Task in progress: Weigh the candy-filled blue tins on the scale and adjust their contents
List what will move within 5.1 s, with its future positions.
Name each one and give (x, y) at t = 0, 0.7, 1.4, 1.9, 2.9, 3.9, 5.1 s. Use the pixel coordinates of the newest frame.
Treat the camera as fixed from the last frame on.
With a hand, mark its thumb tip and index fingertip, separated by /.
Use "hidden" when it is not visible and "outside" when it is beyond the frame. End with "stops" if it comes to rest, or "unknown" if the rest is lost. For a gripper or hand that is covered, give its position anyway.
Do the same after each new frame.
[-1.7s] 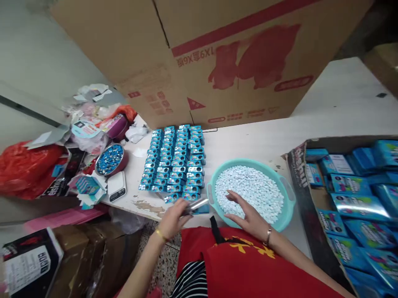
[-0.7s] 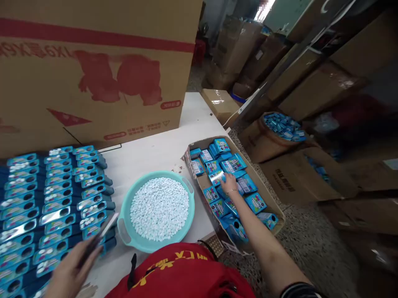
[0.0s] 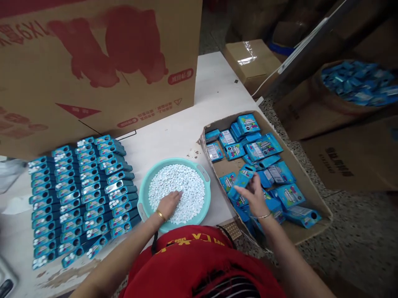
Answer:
metal scoop: (146, 210) (174, 203) (161, 179) (181, 200) (171, 188) (175, 200) (186, 206)
blue candy tin: (243, 180) (192, 199) (190, 193) (201, 184) (192, 191) (187, 195) (195, 185)
left hand: (176, 201)/(183, 194) (163, 211)/(170, 203) (156, 188)/(161, 182) (178, 207)/(183, 201) (160, 195)/(164, 193) (166, 208)/(171, 203) (179, 216)/(186, 208)
right hand: (234, 185)/(240, 173) (198, 203)/(195, 195) (197, 199)/(195, 190) (201, 190)/(206, 182) (199, 196)/(195, 188) (196, 198)/(192, 189) (197, 189)/(201, 181)

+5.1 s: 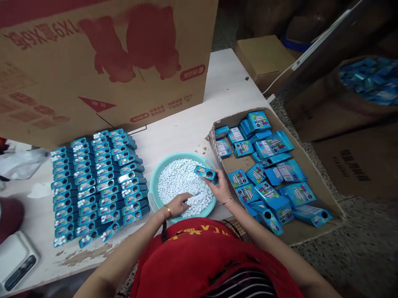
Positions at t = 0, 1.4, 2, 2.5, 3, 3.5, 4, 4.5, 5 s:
metal scoop: (194, 197) (192, 196) (41, 277) (61, 256) (129, 204) (180, 166) (193, 194) (185, 190) (184, 180)
blue candy tin: (206, 174) (191, 204) outside (38, 277) (48, 267) (57, 258) (66, 250) stops
blue candy tin: (243, 148) (243, 148) (243, 148) (243, 148) (243, 148) (239, 147) (239, 173) (195, 191) (196, 188)
left hand: (188, 205)/(194, 198) (184, 208)/(184, 198) (50, 286)/(46, 278) (58, 270)/(56, 264) unknown
right hand: (206, 180)/(210, 172) (191, 204)/(188, 194) (178, 219)/(178, 207) (175, 223)/(176, 214) (239, 157)/(242, 152) (235, 151)/(237, 140) (233, 176)/(242, 161) (199, 200)/(198, 180) (198, 196)/(200, 177)

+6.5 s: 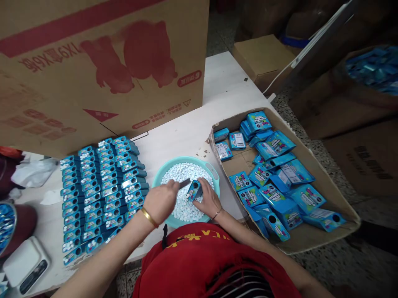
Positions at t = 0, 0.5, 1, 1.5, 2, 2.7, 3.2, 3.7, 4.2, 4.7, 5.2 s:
metal scoop: (183, 184) (180, 189) (177, 193) (187, 188) (183, 190) (178, 193) (184, 187) (183, 194) (176, 198) (179, 191) (187, 192)
blue candy tin: (194, 190) (207, 179) (203, 182) (193, 188) (200, 184) (202, 182) (201, 184) (200, 186) (200, 184) (194, 187) (191, 196)
left hand: (172, 191)/(178, 186) (187, 207)/(194, 201) (168, 199)/(172, 192) (175, 193)/(181, 191) (184, 196)/(190, 192) (168, 199)/(173, 192) (173, 194)/(181, 183) (178, 198)/(182, 195) (169, 204)/(173, 199) (173, 198)/(172, 195) (188, 206)/(183, 193)
right hand: (196, 199)/(197, 180) (198, 188)/(210, 170) (197, 190)/(206, 171) (193, 196)/(192, 178) (196, 192)/(203, 172) (195, 191)/(203, 171) unknown

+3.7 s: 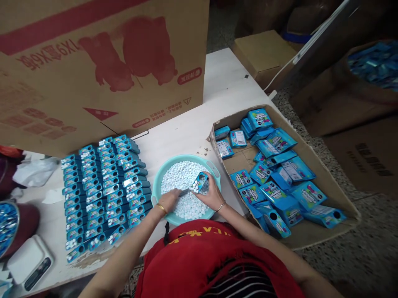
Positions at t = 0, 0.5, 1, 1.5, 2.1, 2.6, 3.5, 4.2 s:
metal scoop: (184, 192) (177, 196) (180, 189) (189, 190) (167, 179) (149, 159) (168, 188) (190, 186)
blue candy tin: (200, 184) (201, 182) (195, 185) (192, 194) (170, 185) (157, 164) (148, 176) (148, 176)
left hand: (179, 196)/(183, 193) (171, 202)/(174, 197) (175, 196)/(173, 193) (189, 204)/(184, 191) (164, 193)/(162, 183) (146, 170)/(146, 162) (165, 196)/(166, 188) (183, 193)/(183, 188)
right hand: (195, 192)/(202, 172) (196, 190)/(203, 171) (190, 196)/(196, 175) (188, 202)/(192, 181) (178, 205)/(186, 179) (185, 210)/(182, 199) (205, 192)/(202, 187) (268, 169)/(267, 161)

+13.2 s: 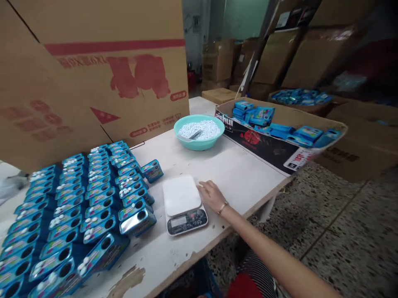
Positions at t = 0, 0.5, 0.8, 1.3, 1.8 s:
right hand: (198, 186)/(197, 183) (208, 196)/(206, 181) (208, 195)/(208, 181) (215, 225)/(209, 199) (204, 237)/(202, 200)

